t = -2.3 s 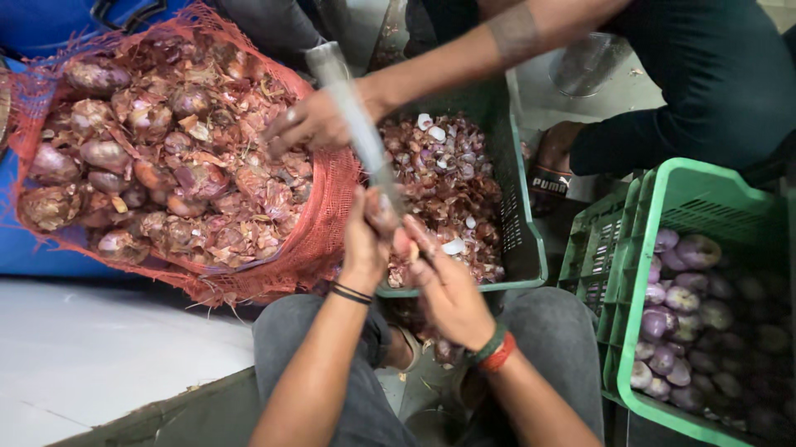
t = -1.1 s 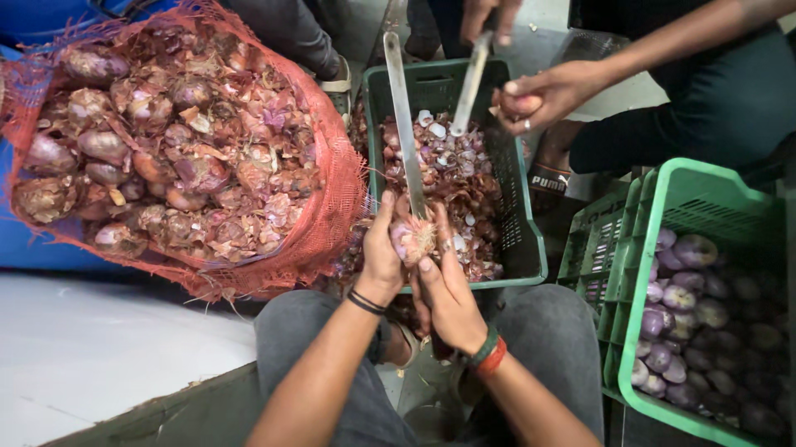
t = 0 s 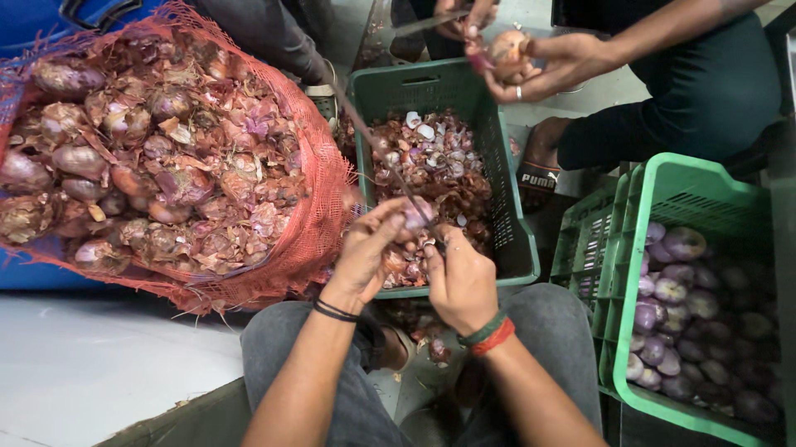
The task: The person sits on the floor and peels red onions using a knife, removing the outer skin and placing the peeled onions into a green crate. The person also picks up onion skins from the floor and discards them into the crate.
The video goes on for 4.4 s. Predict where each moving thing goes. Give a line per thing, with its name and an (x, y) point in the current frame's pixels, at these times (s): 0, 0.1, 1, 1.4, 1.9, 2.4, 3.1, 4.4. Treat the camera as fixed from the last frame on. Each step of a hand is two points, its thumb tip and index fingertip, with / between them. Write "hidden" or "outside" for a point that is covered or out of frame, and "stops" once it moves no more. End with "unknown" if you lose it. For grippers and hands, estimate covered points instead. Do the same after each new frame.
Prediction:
long steel knife: (383, 155) (392, 165) (470, 122) (425, 136) (426, 141) (425, 140) (444, 127) (391, 205)
small red onion: (415, 215) (420, 223) (420, 234) (418, 229) (413, 229) (410, 224) (413, 226) hidden
left hand: (408, 224)/(417, 203) (416, 230)/(419, 206) (412, 235)/(420, 210) (421, 239)/(416, 206) (431, 238)/(422, 205) (422, 237)/(414, 194) (393, 228)/(416, 207) (134, 163)/(104, 178)
right hand: (433, 246)/(435, 229) (434, 242)/(438, 232) (475, 218)/(481, 215) (439, 245)/(442, 225) (436, 242)/(442, 229) (435, 242)/(445, 212) (459, 213)/(477, 194) (417, 264)/(424, 225)

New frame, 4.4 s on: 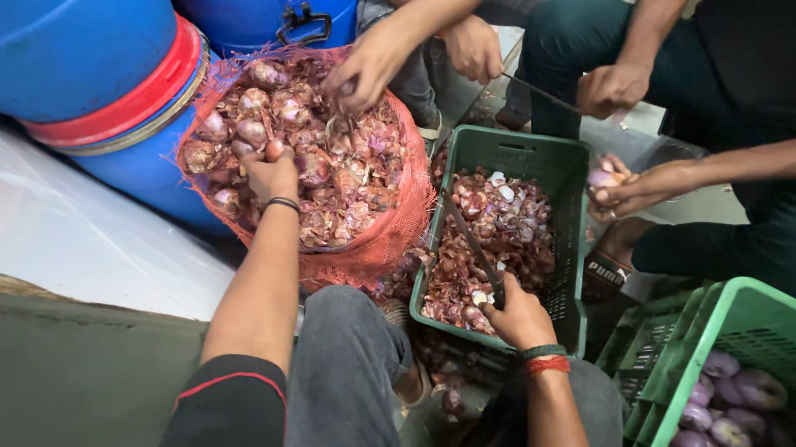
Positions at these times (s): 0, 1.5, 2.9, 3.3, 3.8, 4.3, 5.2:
long steel knife: (474, 246) (500, 194) (502, 184) (538, 179) (510, 184) (496, 183) (556, 177)
red onion: (275, 151) (452, 220) (476, 235) (494, 261) (486, 248) (484, 240) (505, 268)
left hand: (288, 151)/(263, 155) (430, 203)/(449, 210) (465, 224)/(481, 217) (491, 247)/(500, 236) (496, 262)/(489, 225) (475, 233)/(495, 232) (502, 266)/(511, 248)
right hand: (483, 306)/(499, 274) (500, 293)/(499, 257) (514, 281)/(537, 238) (515, 277)/(525, 276) (499, 281)/(515, 268) (509, 279)/(513, 266) (549, 259)/(551, 257)

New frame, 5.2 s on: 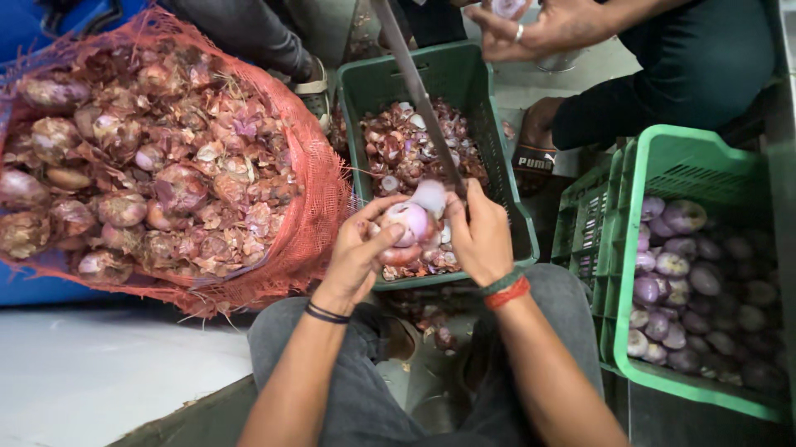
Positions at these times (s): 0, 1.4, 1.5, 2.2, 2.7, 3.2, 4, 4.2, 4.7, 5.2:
long steel knife: (423, 102) (437, 116) (435, 112) (371, 124) (376, 121) (362, 127) (360, 133) (389, 113) (411, 120) (383, 125)
red onion: (405, 223) (412, 220) (410, 214) (404, 218) (406, 220) (403, 224) (403, 216) (405, 216) (375, 202) (404, 221)
left hand: (399, 223)/(406, 197) (399, 223)/(404, 199) (396, 214)/(407, 196) (409, 225)/(403, 195) (415, 235)/(413, 201) (407, 239)/(408, 204) (410, 239)/(398, 197) (412, 234)/(403, 195) (363, 216)/(377, 177) (412, 240)/(413, 204)
right hand: (446, 196)/(448, 193) (442, 213)/(452, 205) (439, 215)/(449, 205) (412, 239)/(418, 201) (412, 233)/(419, 208) (418, 237)/(420, 206) (424, 224)/(441, 217) (434, 217)/(450, 213) (444, 209)/(462, 208) (422, 231)/(429, 210)

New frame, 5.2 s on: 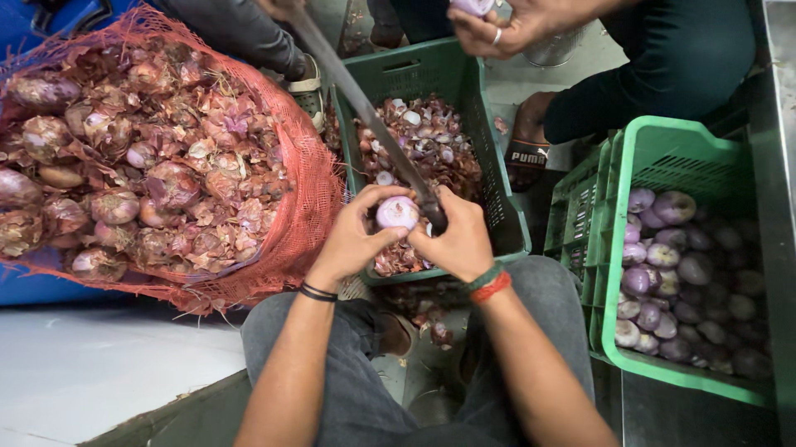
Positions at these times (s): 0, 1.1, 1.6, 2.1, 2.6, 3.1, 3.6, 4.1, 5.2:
long steel knife: (371, 119) (382, 167) (372, 188) (370, 198) (343, 154) (339, 132) (330, 152) (328, 158) (350, 154)
large red onion: (41, 91) (41, 91) outside outside (293, 200) (356, 228) (337, 220) (340, 221) (364, 226)
left hand: (405, 233)/(405, 197) (377, 179)/(360, 149) (15, 105)/outside (14, 52)/outside (245, 179)/(294, 181) (341, 204)/(366, 204) (306, 196)/(336, 195) (306, 199)/(338, 197) (341, 198)/(363, 194)
right hand: (414, 223)/(420, 202) (419, 230)/(425, 202) (402, 246)/(418, 220) (401, 248)/(409, 211) (389, 235)/(386, 205) (374, 230)/(381, 185) (389, 231)/(386, 187) (368, 251)/(371, 202) (391, 230)/(391, 190)

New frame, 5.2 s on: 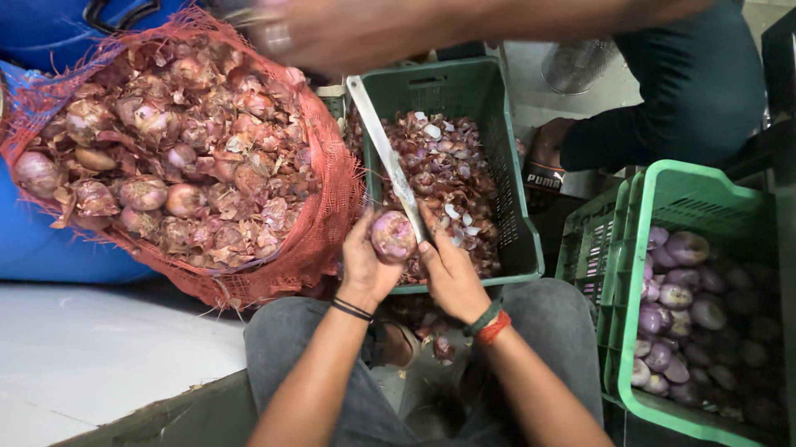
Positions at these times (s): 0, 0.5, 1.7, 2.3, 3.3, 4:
long steel knife: (389, 164) (383, 155) (404, 162) (372, 151) (427, 124) (395, 138)
large red onion: (393, 236) (386, 233) (401, 208) (405, 213) (417, 230) (414, 226)
left hand: (372, 205)/(395, 204) (358, 212)/(381, 203) (403, 223)/(398, 185) (421, 228)/(407, 189) (430, 235)/(422, 208) (431, 236)/(418, 203)
right hand: (422, 243)/(425, 204) (407, 253)/(417, 207) (447, 236)/(456, 218) (442, 230)/(447, 208) (467, 219)/(479, 221) (442, 238)/(453, 214)

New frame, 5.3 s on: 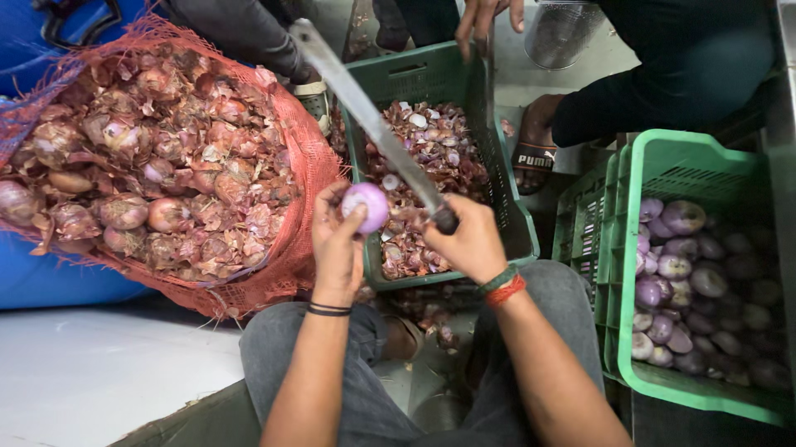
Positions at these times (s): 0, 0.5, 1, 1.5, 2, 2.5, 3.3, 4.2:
long steel knife: (373, 124) (364, 115) (388, 125) (377, 179) (363, 167) (334, 147) (333, 149) (373, 122)
large red onion: (364, 207) (383, 223) (384, 210) hidden hidden hidden hidden hidden
pinkish red onion: (123, 211) (123, 211) (123, 211) (123, 211) (84, 228) (281, 203) (382, 222) (389, 227)
left hand: (363, 209)/(347, 186) (391, 232)/(387, 197) (388, 220)/(380, 183) (596, 276)/(584, 204) (118, 208)/(49, 221) (254, 188)/(282, 188) (383, 208)/(390, 203) (363, 199)/(386, 209)
right hand: (428, 224)/(440, 217) (410, 224)/(418, 220) (428, 216)/(434, 215) (416, 247)/(422, 222) (409, 243)/(415, 208) (387, 244)/(383, 202) (382, 260)/(391, 212) (410, 227)/(413, 179)

